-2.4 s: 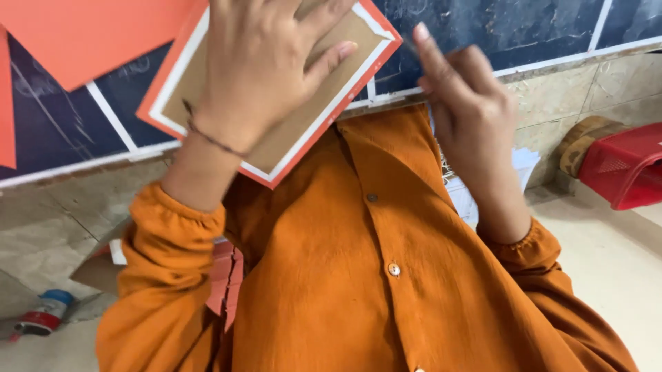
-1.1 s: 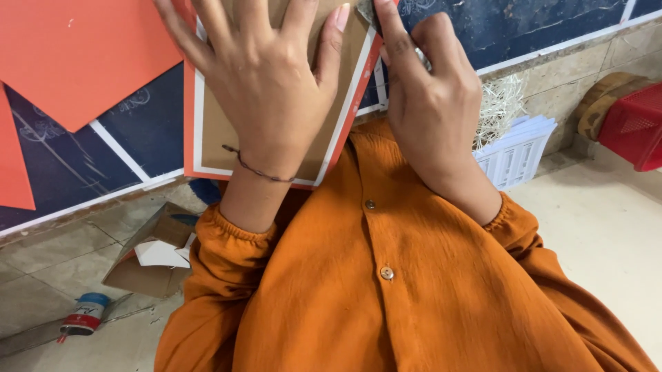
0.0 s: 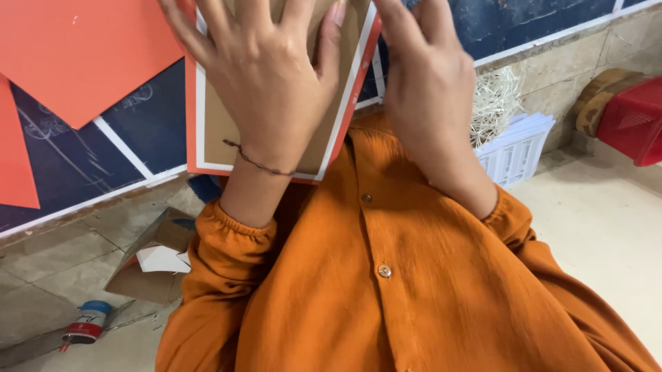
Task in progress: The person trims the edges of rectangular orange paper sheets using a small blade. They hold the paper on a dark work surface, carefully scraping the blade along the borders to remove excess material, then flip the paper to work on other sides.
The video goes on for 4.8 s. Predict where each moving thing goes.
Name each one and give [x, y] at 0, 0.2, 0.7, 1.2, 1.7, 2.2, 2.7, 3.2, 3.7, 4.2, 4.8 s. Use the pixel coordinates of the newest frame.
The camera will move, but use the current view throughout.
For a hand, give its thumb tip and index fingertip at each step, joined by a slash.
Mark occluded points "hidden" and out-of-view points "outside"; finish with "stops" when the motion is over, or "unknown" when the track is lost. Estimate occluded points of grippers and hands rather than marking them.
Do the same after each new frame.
small blade with white handle: hidden hidden [395, 24] [390, 19] [385, 14] [378, 10] [381, 3] [378, 6] [370, 9] [366, 8] [361, 5]
left hand: outside outside outside outside outside outside outside stops
right hand: [402, 39]/outside [420, 9]/[424, 33] [409, 35]/outside [409, 24]/outside [396, 30]/outside [397, 23]/outside [392, 27]/outside [392, 24]/outside [379, 22]/outside [373, 18]/outside [380, 16]/outside

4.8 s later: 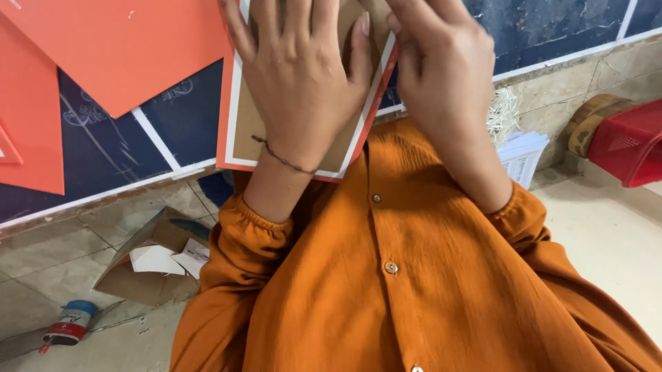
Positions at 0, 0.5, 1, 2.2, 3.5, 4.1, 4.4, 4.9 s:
orange-edged cardboard panel: [305, 74] [308, 72] [316, 71] [319, 69] [314, 65] [316, 66] stops
small blade with white handle: [396, 18] [392, 15] [389, 6] [395, 13] outside [381, 4] outside outside
left hand: [358, 10]/outside [361, 13]/outside [354, 20]/outside [360, 28]/outside [364, 27]/outside [351, 22]/outside [356, 24]/outside [340, 11]/outside
right hand: [411, 29]/[392, 9] [396, 24]/outside [397, 22]/outside [391, 16]/outside [389, 4]/outside [379, 12]/outside [383, 0]/outside [371, 2]/outside

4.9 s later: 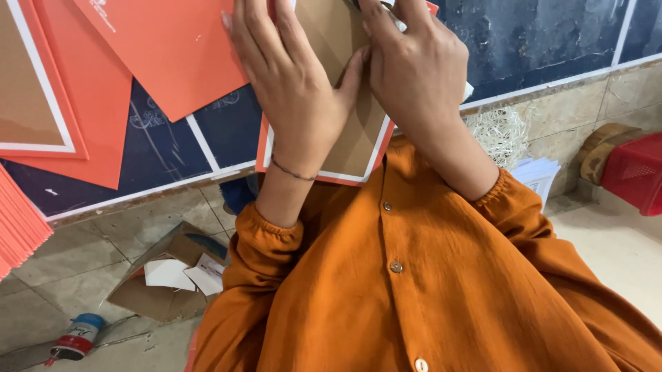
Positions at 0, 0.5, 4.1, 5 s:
small blade with white handle: [395, 23] outside hidden [425, 51]
right hand: [393, 32]/outside [384, 14]/[384, 19] unknown

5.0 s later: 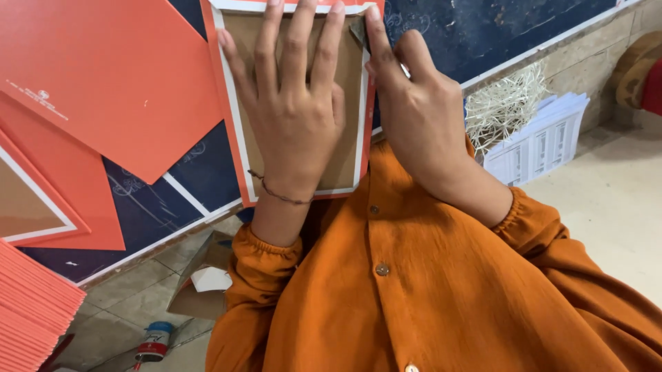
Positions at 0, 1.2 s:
left hand: [305, 62]/[339, 4] [313, 68]/[326, 15]
right hand: [383, 57]/[375, 15] [382, 41]/[388, 34]

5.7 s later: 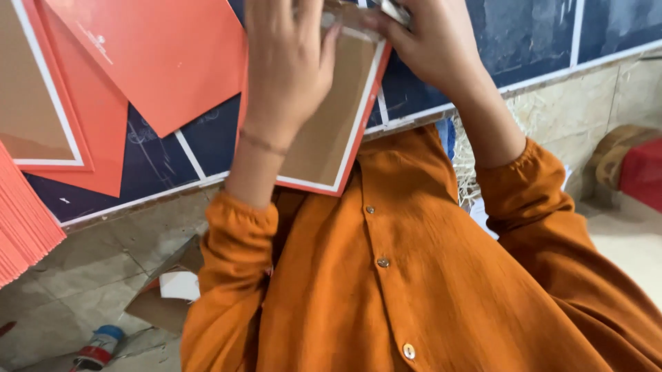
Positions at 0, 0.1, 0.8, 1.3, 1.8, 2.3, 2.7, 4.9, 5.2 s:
orange-edged cardboard panel: [323, 103] [329, 95] [386, 128] [377, 108] [425, 30] hidden hidden hidden hidden
small blade with white handle: [391, 10] [420, 9] [492, 37] [488, 32] outside outside outside [477, 17] outside
orange-edged cardboard panel: [160, 52] [160, 52] [160, 52] [160, 52] [160, 52] [167, 44] [161, 41] [315, 92] [305, 66]
left hand: [328, 30]/outside [323, 39]/outside [362, 106]/[344, 113] [312, 111]/[312, 122] [155, 89]/[128, 75] [211, 92]/[107, 98] [158, 106]/[144, 95] [271, 179]/[268, 186] [221, 125]/[223, 129]
right hand: [372, 20]/[420, 26] [388, 25]/[426, 36] [436, 61]/[459, 66] [436, 72]/[451, 45] outside outside outside outside [374, 6]/outside

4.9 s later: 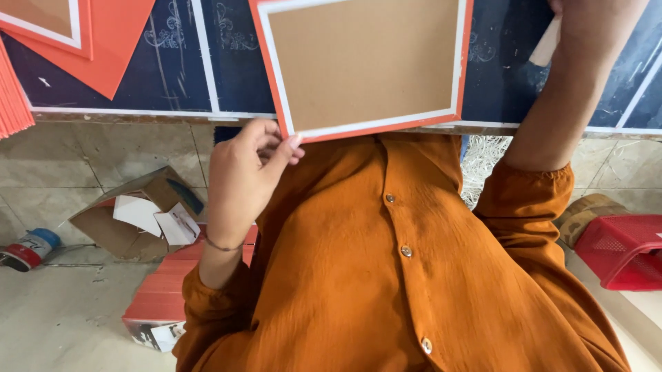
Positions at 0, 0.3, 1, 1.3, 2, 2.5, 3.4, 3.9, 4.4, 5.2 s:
small blade with white handle: [548, 41] outside [467, 107] [439, 73] [405, 26] outside outside outside outside hidden
orange-edged cardboard panel: [367, 57] [389, 21] [353, 37] [353, 44] [372, 43] [397, 20] [383, 3] [384, 9] [380, 10] [392, 25]
left hand: [296, 134]/[289, 139] [277, 53]/[276, 58] [344, 71]/[274, 3] [246, 81]/[251, 58] [339, 125]/[321, 40] [366, 68]/outside [362, 65]/outside [363, 73]/outside [364, 67]/outside [368, 70]/outside
right hand: outside/[557, 8] outside [465, 91]/[428, 82] [424, 68]/[417, 47] [419, 46]/[418, 19] [378, 9]/outside outside outside outside outside

